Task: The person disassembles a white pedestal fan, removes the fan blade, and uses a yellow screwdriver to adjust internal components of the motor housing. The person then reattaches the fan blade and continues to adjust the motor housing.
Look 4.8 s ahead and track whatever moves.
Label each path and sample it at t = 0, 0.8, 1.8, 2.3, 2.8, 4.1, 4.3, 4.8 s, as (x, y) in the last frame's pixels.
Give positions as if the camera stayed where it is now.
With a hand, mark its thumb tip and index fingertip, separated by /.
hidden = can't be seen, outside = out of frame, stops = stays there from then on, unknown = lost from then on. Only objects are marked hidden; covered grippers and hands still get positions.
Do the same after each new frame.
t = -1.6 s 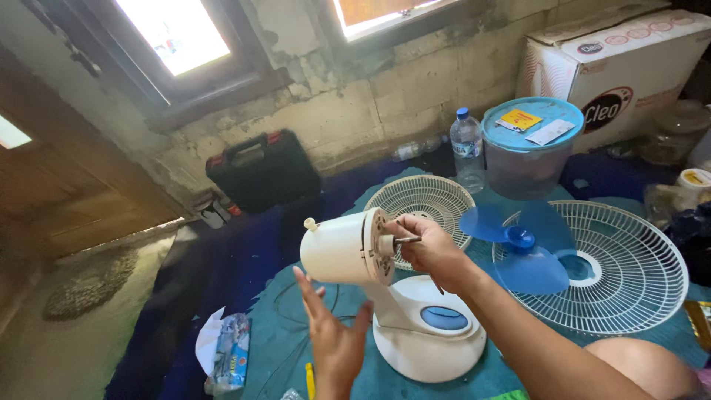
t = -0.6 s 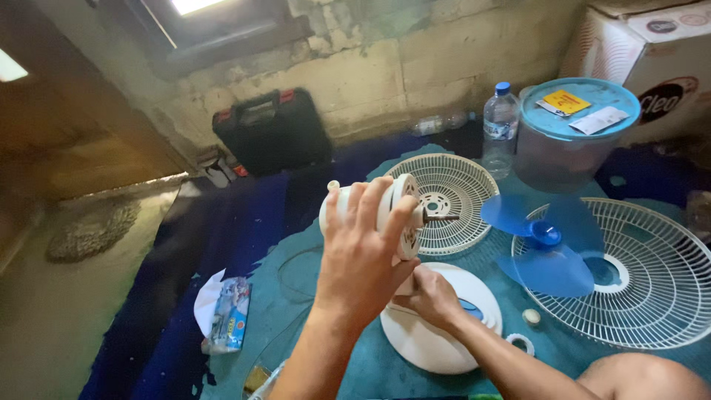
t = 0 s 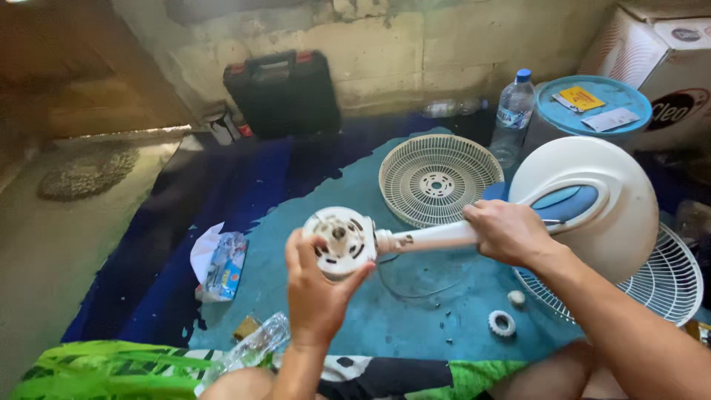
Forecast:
white pedestal fan body: (480, 230) (482, 264) (480, 264) (475, 253) stops
thin dark metal tool: (548, 222) (543, 262) (460, 296) (423, 311) (414, 307) (414, 323) (415, 321) (411, 305)
left hand: (372, 263)/(322, 237) (391, 318)/(354, 269) (378, 313)/(383, 266) (391, 309)/(385, 274) (395, 310)/(388, 275) (393, 317)/(389, 273) stops
right hand: (483, 235)/(475, 223) (490, 269)/(482, 256) (431, 339)/(428, 331) (422, 320)/(416, 310) (420, 315)/(415, 302) (411, 312)/(411, 311) (411, 312)/(411, 314) (411, 305)/(412, 308)

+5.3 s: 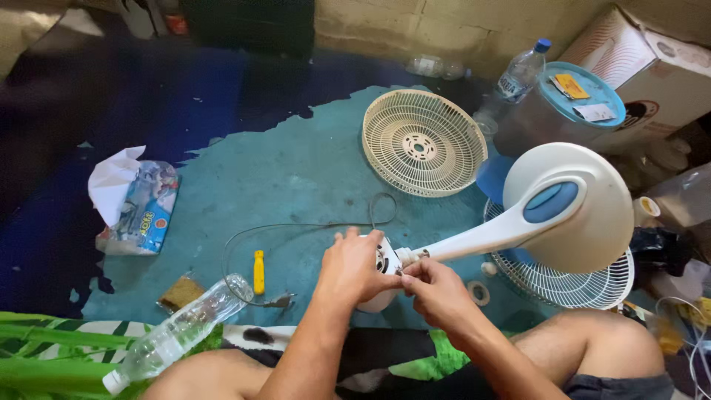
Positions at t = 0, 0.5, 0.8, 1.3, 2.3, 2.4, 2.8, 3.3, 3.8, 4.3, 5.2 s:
thin dark metal tool: (402, 274) (416, 291) (412, 293) (412, 291) (409, 277) (411, 280) (411, 284) (411, 285) hidden hidden (416, 274)
right hand: (406, 281)/(406, 282) (423, 305)/(418, 299) (414, 308)/(410, 293) (417, 302)/(413, 283) (418, 285)/(412, 277) (416, 289)/(411, 277) (419, 295)/(416, 282) (416, 290)/(412, 276) (427, 272)/(424, 271) (425, 276)/(413, 272) (424, 284)/(420, 273)

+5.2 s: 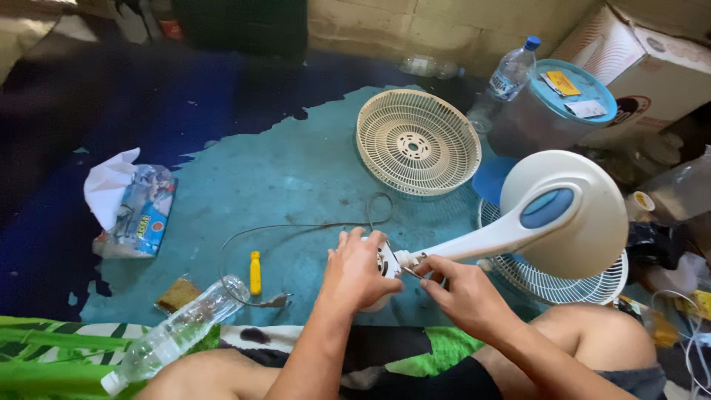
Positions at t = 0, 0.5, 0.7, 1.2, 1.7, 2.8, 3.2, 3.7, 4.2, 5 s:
thin dark metal tool: (416, 274) (410, 290) (408, 291) (408, 292) (406, 291) (406, 284) (410, 287) (403, 278) stops
left hand: (396, 291)/(383, 237) (394, 289)/(385, 242) (394, 288)/(384, 241) (395, 289)/(385, 242) (396, 288)/(384, 242) (399, 276)/(401, 260) (400, 275)/(398, 250) (393, 272)/(382, 240) (393, 270)/(379, 237) (392, 269)/(381, 233)
right hand: (424, 285)/(420, 274) (415, 298)/(416, 293) (412, 299)/(413, 295) (411, 300)/(409, 297) (411, 298)/(408, 296) (407, 288)/(408, 280) (415, 298)/(404, 285) stops

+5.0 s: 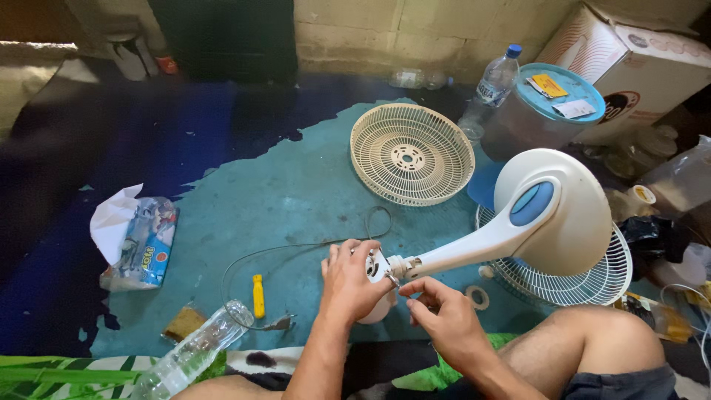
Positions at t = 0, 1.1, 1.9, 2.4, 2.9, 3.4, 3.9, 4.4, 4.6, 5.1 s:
white pedestal fan body: (482, 242) (484, 244) (489, 238) (492, 233) (487, 246) (486, 244) (494, 246) (491, 244) (486, 255) (489, 257)
thin dark metal tool: (403, 292) (397, 276) (402, 270) (405, 267) (421, 262) (425, 271) (413, 245) (421, 268) (424, 276) (417, 300)
left hand: (391, 281)/(377, 246) (395, 282)/(379, 249) (403, 285)/(395, 271) (397, 280)/(392, 274) (399, 283)/(392, 272) (400, 288)/(379, 246) (403, 295)/(388, 252) (398, 293)/(386, 247) (396, 298)/(384, 259) (381, 311)/(379, 259)
right hand: (412, 306)/(403, 296) (411, 282)/(406, 278) (425, 276)/(415, 266) (407, 264)/(414, 267) (409, 275)/(399, 272) (409, 280)/(400, 272) (402, 270)/(399, 269) (414, 311)/(405, 308) (426, 294)/(420, 297) (420, 312)/(413, 306)

